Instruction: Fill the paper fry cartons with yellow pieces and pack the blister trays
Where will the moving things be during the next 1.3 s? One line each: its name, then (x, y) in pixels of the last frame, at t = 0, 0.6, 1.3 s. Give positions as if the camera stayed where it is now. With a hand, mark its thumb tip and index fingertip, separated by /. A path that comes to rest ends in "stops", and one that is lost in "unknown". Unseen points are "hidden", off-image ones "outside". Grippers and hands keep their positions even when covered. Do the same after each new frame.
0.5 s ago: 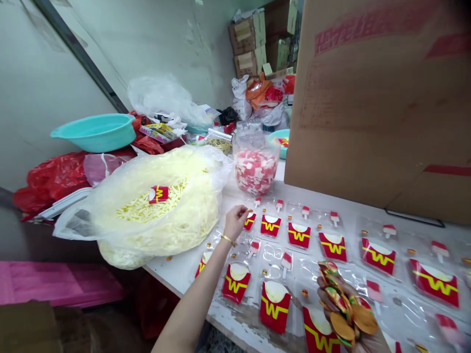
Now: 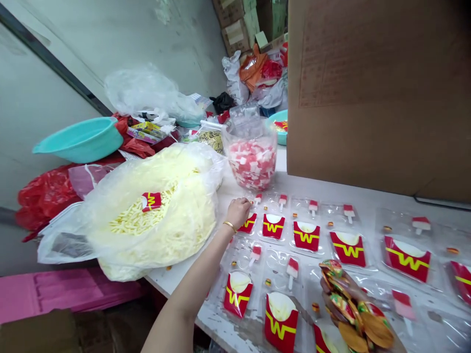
bunch of miniature toy burgers: (356, 320) (343, 294) (344, 292)
left hand: (249, 208)/(253, 207) (316, 262)/(317, 254) (315, 245)/(315, 248)

